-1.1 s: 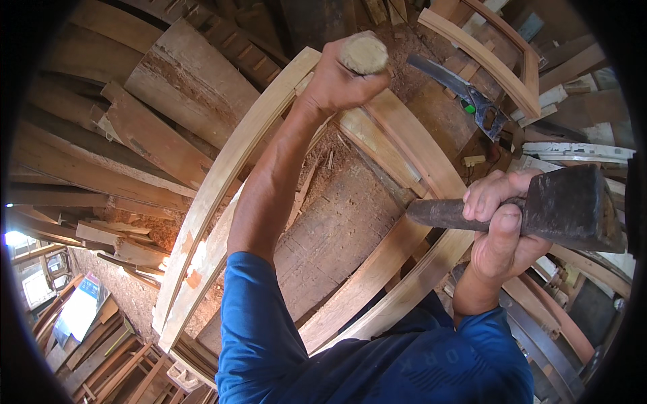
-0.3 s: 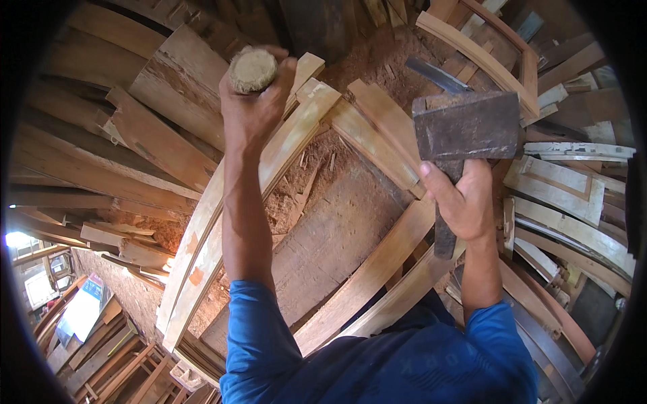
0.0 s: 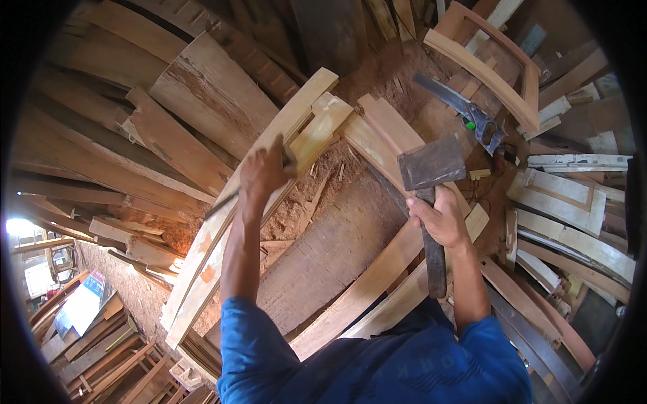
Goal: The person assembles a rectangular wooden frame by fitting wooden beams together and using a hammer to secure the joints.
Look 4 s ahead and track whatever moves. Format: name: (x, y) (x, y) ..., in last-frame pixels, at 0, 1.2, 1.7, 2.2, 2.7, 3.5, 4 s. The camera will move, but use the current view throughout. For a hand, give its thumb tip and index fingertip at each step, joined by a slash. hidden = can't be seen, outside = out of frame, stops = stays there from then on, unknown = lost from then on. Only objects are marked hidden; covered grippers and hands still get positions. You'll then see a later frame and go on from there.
wooden-handled chisel: (250, 185) (284, 116) (371, 70) (428, 182) (410, 209) (349, 166) (270, 214)
dark wooden mallet: (432, 192) (430, 209) (520, 196) (468, 171) (458, 157) hidden hidden
left hand: (291, 170)/(279, 139) (325, 109)/(308, 107) (405, 72)/(392, 71) (457, 218)/(470, 205) (441, 251)/(457, 239) (358, 235)/(336, 203) (221, 346)/(201, 358)
right hand: (411, 198)/(413, 195) (413, 226)/(413, 219) (493, 198)/(492, 185) (452, 188)/(449, 187) (453, 169)/(455, 164) (348, 183)/(347, 176) (283, 226)/(249, 197)

